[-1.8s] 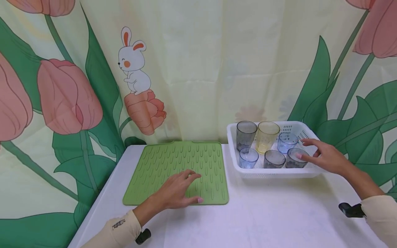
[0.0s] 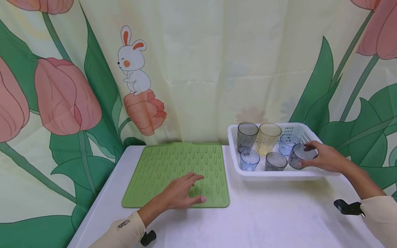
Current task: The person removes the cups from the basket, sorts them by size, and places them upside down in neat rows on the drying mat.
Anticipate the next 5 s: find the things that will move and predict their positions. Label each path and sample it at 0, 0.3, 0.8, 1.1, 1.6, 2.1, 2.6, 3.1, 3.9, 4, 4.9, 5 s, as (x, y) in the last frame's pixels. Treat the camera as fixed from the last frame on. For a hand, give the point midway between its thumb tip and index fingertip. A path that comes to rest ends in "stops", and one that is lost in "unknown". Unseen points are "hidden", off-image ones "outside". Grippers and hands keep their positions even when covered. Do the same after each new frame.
small gray translucent cup: (301, 156) (300, 152) (276, 156) (261, 166) (241, 183) (233, 189) (232, 192) (229, 187) stops
left hand: (207, 188) (208, 187) (213, 183) (220, 184) (229, 188) (233, 191) (233, 194) (229, 188) (227, 185) (226, 185) (221, 189) (220, 189)
right hand: (303, 155) (303, 152) (279, 156) (263, 167) (243, 184) (234, 192) (234, 194) (228, 196) (223, 197) (224, 198) (234, 193) (235, 192)

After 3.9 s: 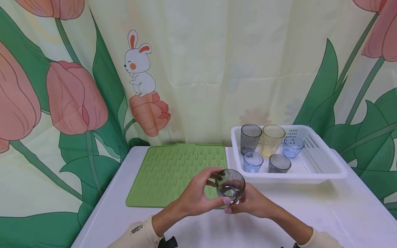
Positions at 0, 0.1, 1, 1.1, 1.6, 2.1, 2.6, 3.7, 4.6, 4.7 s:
small gray translucent cup: (230, 186) (229, 187) (229, 188) (229, 189) (224, 186) (217, 183) (214, 174) (201, 163) (175, 152) (173, 151)
left hand: (229, 185) (229, 185) (223, 189) (222, 189) (217, 189) (207, 189) (189, 193) (147, 195) (144, 197) (144, 198)
right hand: (225, 198) (226, 198) (237, 194) (237, 193) (233, 186) (227, 181) (223, 172) (204, 157) (175, 148) (173, 147)

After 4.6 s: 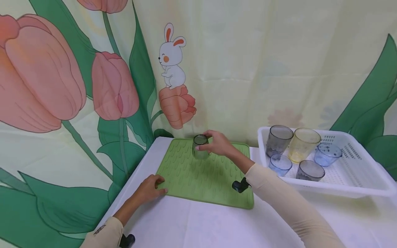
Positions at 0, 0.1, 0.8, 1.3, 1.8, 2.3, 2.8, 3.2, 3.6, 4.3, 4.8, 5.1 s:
small gray translucent cup: (200, 146) (198, 145) (190, 142) (185, 143) stops
right hand: (201, 142) (198, 141) (191, 139) (186, 139) (183, 137) (184, 137) (185, 137) (187, 137) (192, 135) (198, 136) (202, 148) (211, 155)

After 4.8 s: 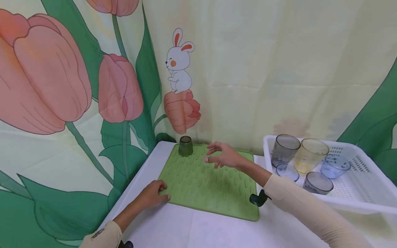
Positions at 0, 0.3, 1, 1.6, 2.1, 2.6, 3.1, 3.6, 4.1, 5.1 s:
small gray translucent cup: (318, 183) (318, 183) (318, 183) (318, 183) (318, 183) (318, 183) (318, 183) (318, 182) (317, 172) (281, 196)
left hand: (169, 194) (176, 192) (205, 188) (223, 186) (232, 187) (236, 184) (242, 182) (250, 184) (259, 173) (276, 196)
right hand: (207, 154) (216, 162) (236, 178) (269, 182) (304, 169) (321, 172) (323, 180) (322, 183) (323, 172) (285, 197)

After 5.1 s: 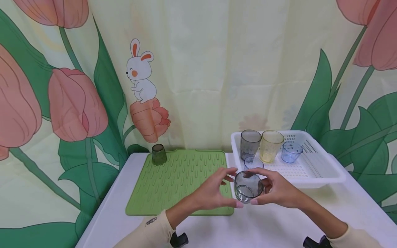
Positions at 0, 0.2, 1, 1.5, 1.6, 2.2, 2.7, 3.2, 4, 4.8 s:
small gray translucent cup: (247, 187) (246, 191) (239, 190) (236, 185) (235, 185) (233, 184) (233, 184) (230, 186) (218, 178) (204, 163)
left hand: (243, 188) (244, 191) (239, 190) (237, 184) (236, 183) (228, 181) (226, 184) (223, 185) (201, 189) (154, 201)
right hand: (251, 187) (249, 191) (242, 194) (233, 198) (232, 198) (241, 189) (242, 187) (238, 189) (226, 177) (211, 160)

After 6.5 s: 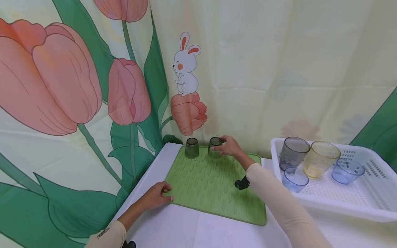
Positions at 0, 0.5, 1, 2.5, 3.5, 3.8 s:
left hand: (173, 196) (173, 196) (173, 196) (174, 196) (180, 192) (189, 189)
right hand: (217, 144) (214, 145) (212, 145) (218, 146) (229, 168) (238, 177)

